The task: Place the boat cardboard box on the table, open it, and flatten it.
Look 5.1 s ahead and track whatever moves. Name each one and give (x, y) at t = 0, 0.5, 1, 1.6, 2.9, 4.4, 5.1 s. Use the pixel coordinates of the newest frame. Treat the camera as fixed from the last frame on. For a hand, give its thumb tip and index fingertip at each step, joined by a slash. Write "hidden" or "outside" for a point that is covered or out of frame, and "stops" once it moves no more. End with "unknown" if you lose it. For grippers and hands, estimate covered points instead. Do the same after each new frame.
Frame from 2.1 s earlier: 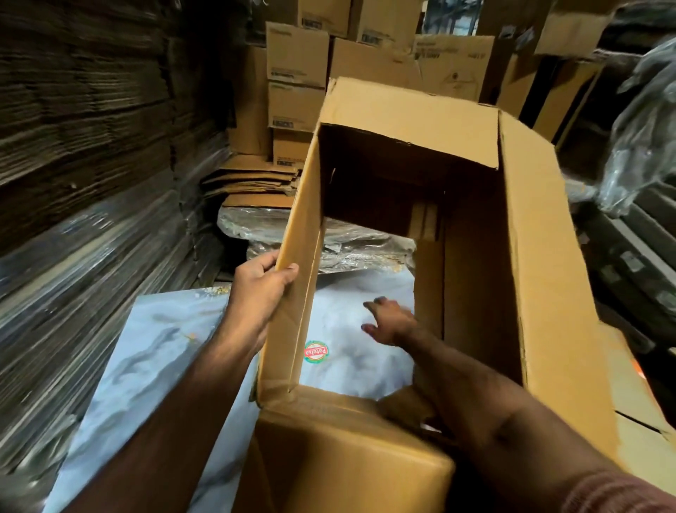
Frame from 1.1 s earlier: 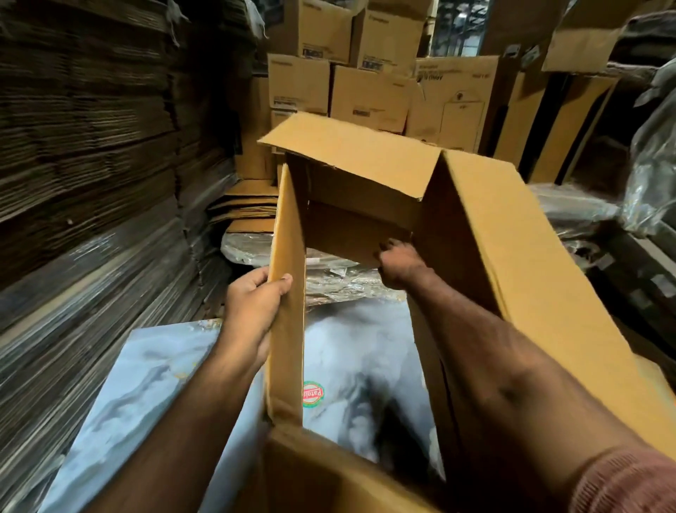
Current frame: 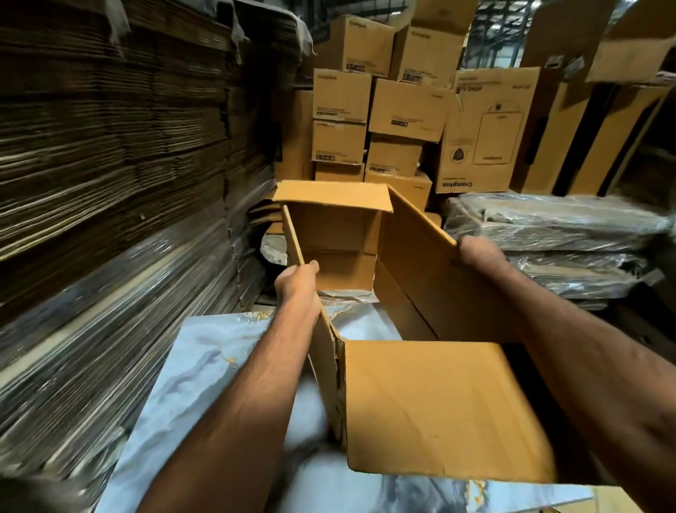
brown boAt cardboard box: (396, 317) (355, 301) (323, 382) (320, 406) (368, 398) (291, 454) (476, 371)
left hand: (318, 264)/(313, 267) (332, 275)/(329, 278) (307, 387)/(306, 393) (292, 398)/(285, 387) (395, 494)/(380, 429) outside (399, 432)/(390, 404)
right hand: (457, 258)/(457, 254) (396, 268)/(384, 259) (351, 413)/(352, 383) (321, 494)/(336, 504) (448, 400)/(433, 420) (404, 471)/(400, 449) (593, 428)/(593, 424)

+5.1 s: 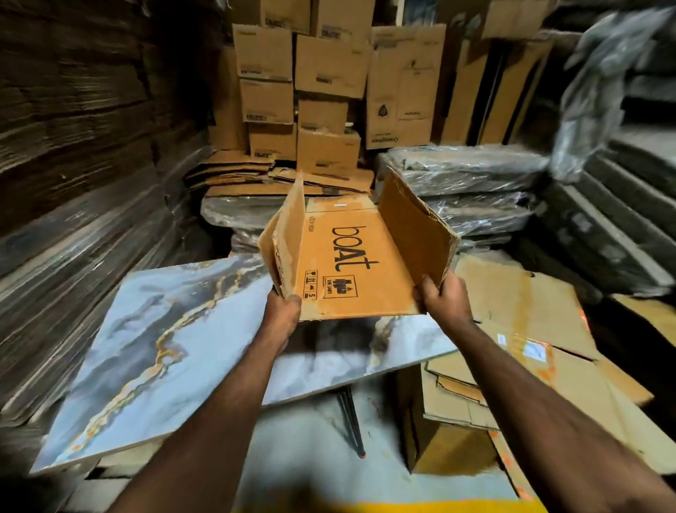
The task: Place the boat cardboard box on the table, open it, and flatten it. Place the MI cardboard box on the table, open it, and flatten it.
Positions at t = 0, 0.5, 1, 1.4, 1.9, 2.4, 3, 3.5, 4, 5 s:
brown boAt cardboard box: (349, 252) (555, 203) (588, 240) (576, 263) (572, 285) (382, 290) stops
left hand: (295, 301)/(293, 287) (448, 261)/(438, 259) (477, 309)/(472, 310) (470, 321)/(468, 319) (492, 350)/(478, 345) (478, 332)/(473, 331) (242, 450)/(253, 445) outside outside outside
right hand: (423, 276)/(424, 275) (568, 270)/(572, 269) (596, 344)/(600, 341) (588, 361)/(592, 366) (575, 387)/(577, 384) (517, 332)/(510, 335) (301, 409)/(302, 416) outside outside outside

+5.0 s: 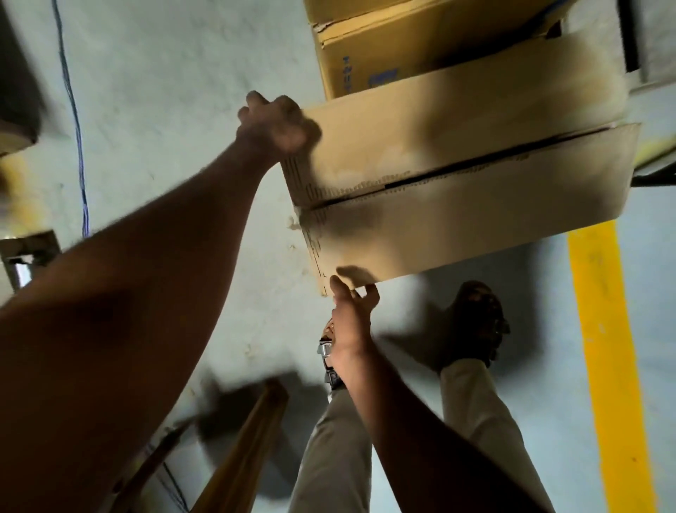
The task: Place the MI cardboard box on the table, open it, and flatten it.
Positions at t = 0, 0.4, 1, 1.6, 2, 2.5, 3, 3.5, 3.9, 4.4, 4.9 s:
MI cardboard box with orange tape: (454, 169) (476, 231) (641, 332) hidden hidden hidden hidden hidden hidden hidden hidden
left hand: (316, 119)/(296, 118) (401, 115)/(396, 137) outside unknown
right hand: (329, 284)/(344, 274) (523, 357)/(529, 336) outside unknown

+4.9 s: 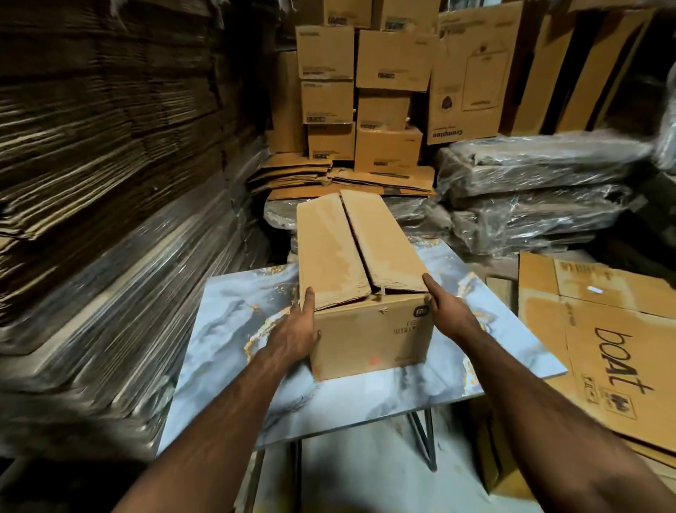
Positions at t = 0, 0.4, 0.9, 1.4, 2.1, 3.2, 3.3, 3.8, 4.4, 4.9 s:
MI cardboard box with orange tape: (361, 283) (360, 278) (364, 273) (337, 272) (354, 255) (389, 289) (390, 288) (392, 282) (395, 276) (389, 276)
left hand: (318, 331)/(307, 287) (338, 304)/(330, 269) (384, 310)/(381, 276) (341, 301)/(338, 267) (309, 259)/(298, 256) (382, 347)/(380, 363) (382, 338)/(379, 359) (369, 278)/(372, 289) (391, 263)/(335, 258) (387, 263)/(338, 247)
right hand: (428, 295)/(426, 273) (440, 336)/(454, 320) (451, 334)/(434, 345) (420, 325)/(394, 332) (391, 225)/(394, 204) (389, 308)/(383, 314) (390, 302)/(384, 309) (413, 255)/(406, 263) (414, 246)/(407, 244) (400, 258)/(390, 252)

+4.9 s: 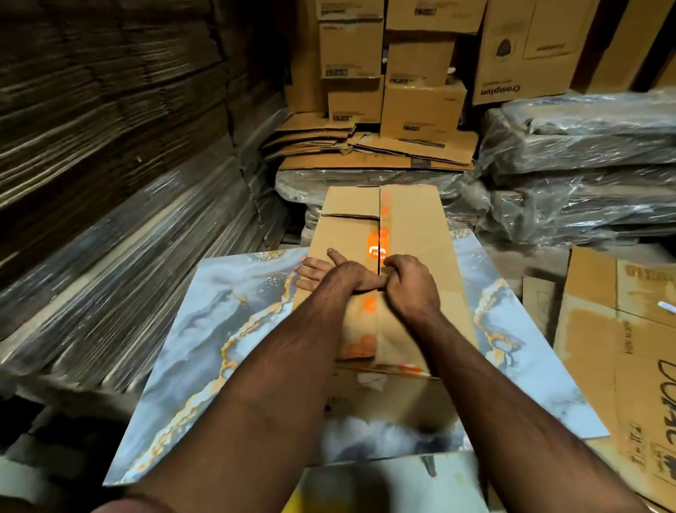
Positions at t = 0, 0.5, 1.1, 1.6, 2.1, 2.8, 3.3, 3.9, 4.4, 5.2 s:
MI cardboard box with orange tape: (380, 296) (372, 289) (363, 294) (357, 301) (363, 306) (361, 316) (370, 317) (386, 309) (394, 320) (398, 300)
left hand: (380, 278)/(323, 250) (377, 258)/(330, 256) (360, 249)/(343, 262) (365, 255)/(353, 267) (357, 289)/(334, 258) (321, 285)/(316, 272) (333, 289)/(328, 276) (325, 285)/(320, 266) (338, 275)/(323, 268) (347, 235)/(314, 218)
right hand: (397, 273)/(386, 262) (349, 296)/(357, 272) (328, 292)/(355, 272) (333, 323)/(371, 316) (346, 394)/(359, 386) (283, 469)/(346, 412) (305, 289)/(330, 283) (416, 263)/(436, 228) (457, 304)/(468, 283) (409, 261)/(406, 229)

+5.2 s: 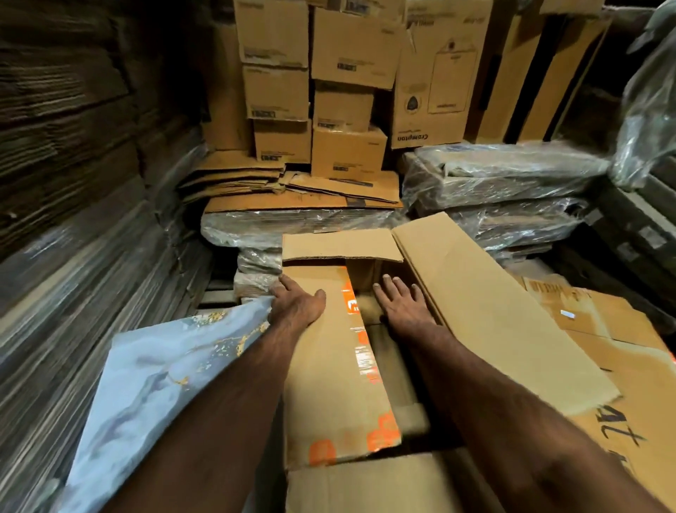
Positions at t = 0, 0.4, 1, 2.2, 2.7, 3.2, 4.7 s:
MI cardboard box with orange tape: (386, 360) (387, 336) (377, 322) (393, 362) (384, 362) (368, 358) (368, 324)
left hand: (319, 293)/(277, 277) (307, 265)/(281, 271) (309, 267)/(279, 253) (401, 333)/(396, 323) unknown
right hand: (387, 313)/(378, 280) (368, 289)/(357, 252) (352, 253)/(348, 226) (421, 341)/(422, 299) (427, 343)/(428, 313) (413, 340)/(417, 311) (442, 319)/(457, 297)

